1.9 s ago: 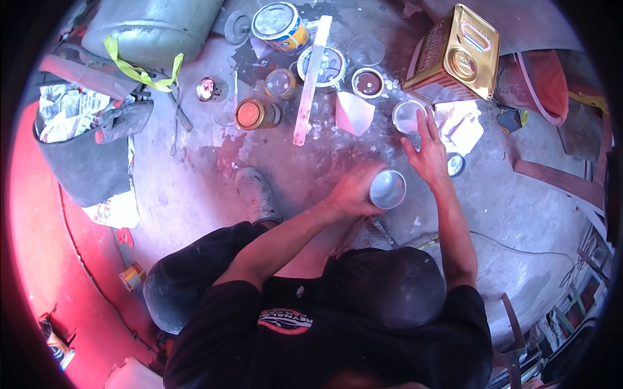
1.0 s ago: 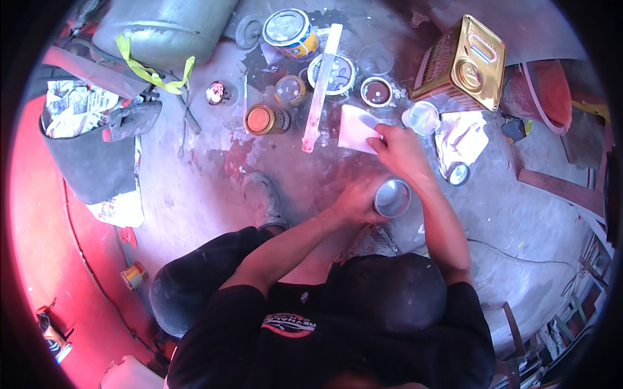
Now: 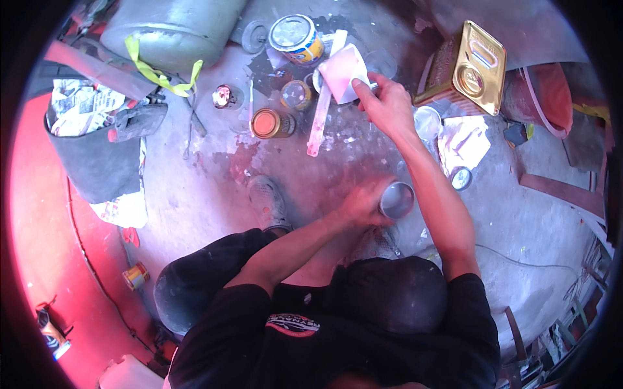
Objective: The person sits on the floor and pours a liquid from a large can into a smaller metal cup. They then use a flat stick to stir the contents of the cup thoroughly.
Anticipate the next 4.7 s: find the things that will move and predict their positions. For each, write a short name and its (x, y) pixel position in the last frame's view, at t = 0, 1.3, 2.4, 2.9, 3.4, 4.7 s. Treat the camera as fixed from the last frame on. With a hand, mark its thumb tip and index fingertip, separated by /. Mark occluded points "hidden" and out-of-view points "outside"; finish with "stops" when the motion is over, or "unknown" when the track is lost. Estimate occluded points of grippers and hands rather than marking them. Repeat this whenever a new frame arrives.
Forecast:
spray gun with metal cup: (394, 202) (433, 179) (430, 208) (450, 216) (478, 218) (519, 264)
round metal spray cup lid: (460, 178) (454, 190) (442, 205) (472, 208) (505, 235) (535, 290)
left hand: (389, 221)/(393, 177) (436, 204)/(447, 157) (431, 221)/(445, 189) (463, 236)/(488, 191) (464, 202)/(468, 155) (462, 244)/(464, 244)
right hand: (355, 85)/(365, 83) (437, 203)/(463, 206) (437, 201)/(452, 187) (410, 230)/(425, 210) (452, 217)/(452, 213) (509, 246)/(498, 242)

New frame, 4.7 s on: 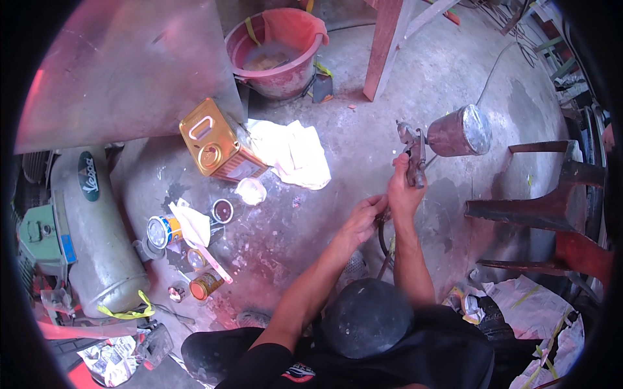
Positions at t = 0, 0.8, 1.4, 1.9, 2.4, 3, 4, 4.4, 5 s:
spray gun with metal cup: (433, 144) (428, 139) (428, 146) (420, 146) (431, 150) (436, 144) (353, 116) (347, 116) (371, 117)
round metal spray cup lid: (476, 129) (472, 124) (468, 134) (459, 129) (472, 138) (477, 131) (387, 85) (380, 83) (412, 93)
left hand: (385, 200)/(391, 195) (383, 197)/(390, 195) (381, 200)/(388, 200) (380, 202)/(386, 200) (382, 201)/(390, 201) (353, 285)/(345, 286) (354, 280)/(347, 283) stops
right hand: (401, 154)/(398, 163) (396, 153)/(395, 164) (400, 157)/(393, 168) (392, 159)/(391, 168) (402, 158)/(397, 172) (409, 155)/(400, 165) (327, 139)/(330, 145) (325, 143)/(327, 145) (346, 135)/(342, 146)

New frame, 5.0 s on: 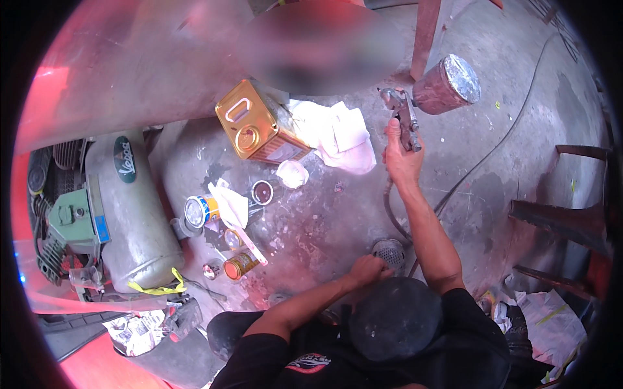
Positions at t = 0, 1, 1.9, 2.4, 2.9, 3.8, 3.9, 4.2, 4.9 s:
spray gun with metal cup: (419, 102) (434, 105) (420, 105) (411, 104) (412, 103) (434, 93) stops
round metal spray cup lid: (462, 79) (483, 87) (460, 81) (448, 76) (448, 75) (477, 70) (477, 70) (473, 66) (478, 71)
right hand: (393, 120)/(388, 132) (408, 120)/(398, 132) (395, 123)/(391, 136) (389, 125)/(385, 142) (392, 125)/(386, 143) (409, 107)/(403, 123) (409, 107)/(403, 123) (408, 106)/(401, 123) (419, 108)/(402, 121)

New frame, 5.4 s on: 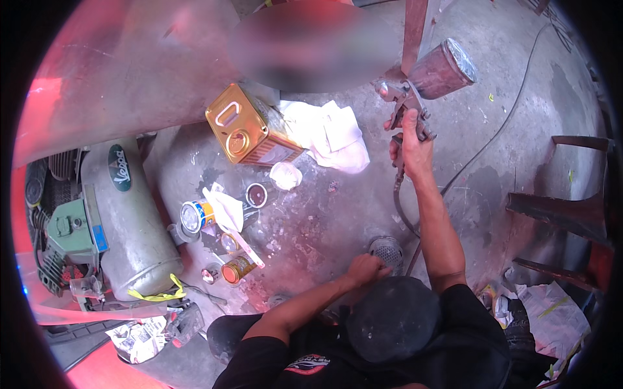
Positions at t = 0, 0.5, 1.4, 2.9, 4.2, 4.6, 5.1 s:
spray gun with metal cup: (419, 88) (421, 91) (404, 99) (373, 187) (342, 216) (341, 218) (317, 225)
round metal spray cup lid: (461, 60) (463, 66) (440, 69) (379, 166) (323, 216) (329, 196) (377, 166)
left hand: (390, 270)/(380, 271) (391, 268)/(380, 272) (390, 269)/(379, 273) (363, 216)/(331, 174) (353, 220)/(322, 198) (352, 230)/(315, 202) (330, 231)/(291, 210)
right hand: (410, 109)/(392, 124) (406, 110)/(392, 125) (385, 118)/(376, 136) (368, 221)/(369, 211) (321, 224)/(312, 206) (335, 185)/(316, 184) (388, 143)/(373, 151)

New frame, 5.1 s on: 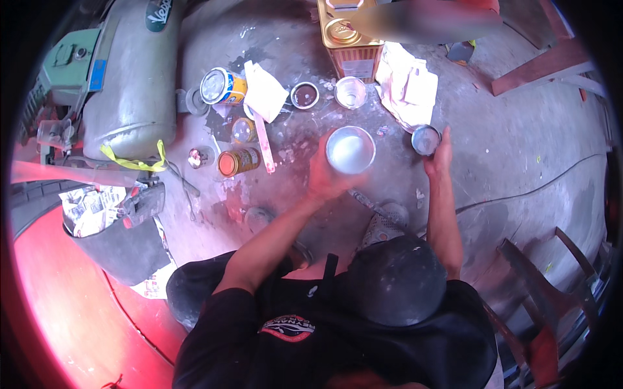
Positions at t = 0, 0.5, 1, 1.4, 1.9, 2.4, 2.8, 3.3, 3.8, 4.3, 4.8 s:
spray gun with metal cup: (350, 158) (342, 148) (367, 146) (376, 146) (380, 140) (375, 139) (372, 137) (318, 147) stops
round paint can lid: (214, 85) (214, 85) (214, 85) (214, 85) (214, 85) (214, 85) (218, 84) (228, 82) (231, 79) (207, 83) (194, 88)
left hand: (367, 171)/(338, 129) (360, 155)/(335, 127) (383, 152)/(349, 121) (388, 156)/(356, 122) (391, 151)/(360, 116) (382, 183)/(352, 143) (235, 93)/(223, 74) (234, 99)/(226, 65) (237, 93)/(227, 63) (219, 90)/(206, 67) (203, 92)/(190, 76)
right hand: (447, 128)/(428, 125) (376, 203)/(380, 186) (395, 194)/(396, 184) (393, 193)/(398, 185) (392, 192)/(399, 183) (387, 188)/(392, 171) (387, 187)/(398, 167) (390, 157)/(400, 131) (294, 150)/(294, 127) (314, 158)/(318, 135) (281, 134)/(283, 116)

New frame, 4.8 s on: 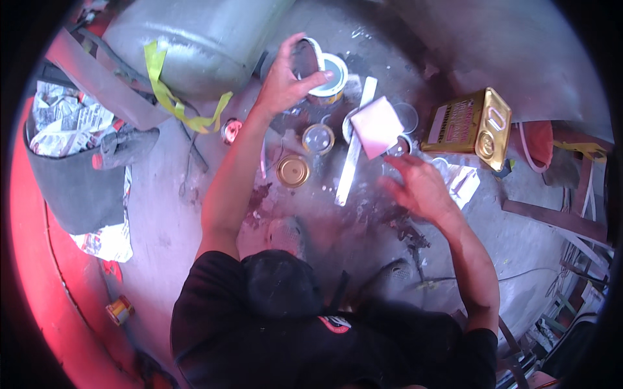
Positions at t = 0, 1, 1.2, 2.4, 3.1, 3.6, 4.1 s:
white paper strainer: (377, 127) (377, 127) (374, 126) (411, 122) stops
yellow and blue paint can: (328, 81) (328, 81) (318, 79) (310, 82) (361, 137) (518, 250) (489, 223)
round paint can lid: (308, 60) (312, 214) stops
flat stirring stick: (355, 142) (355, 142) (355, 142) (355, 142) (414, 199) (522, 262) (470, 226)
left hand: (325, 78)/(303, 41) (268, 146)/(261, 130) (316, 107)/(292, 70) (325, 112)/(282, 61) (295, 166)/(287, 105) (418, 212)/(472, 158) (407, 208)/(420, 137)
right hand: (384, 183)/(390, 164) (388, 178)/(389, 166) (398, 146)/(404, 148) (407, 163)/(420, 138) (413, 190)/(416, 168) (539, 266)/(529, 253) (463, 236)/(459, 234)

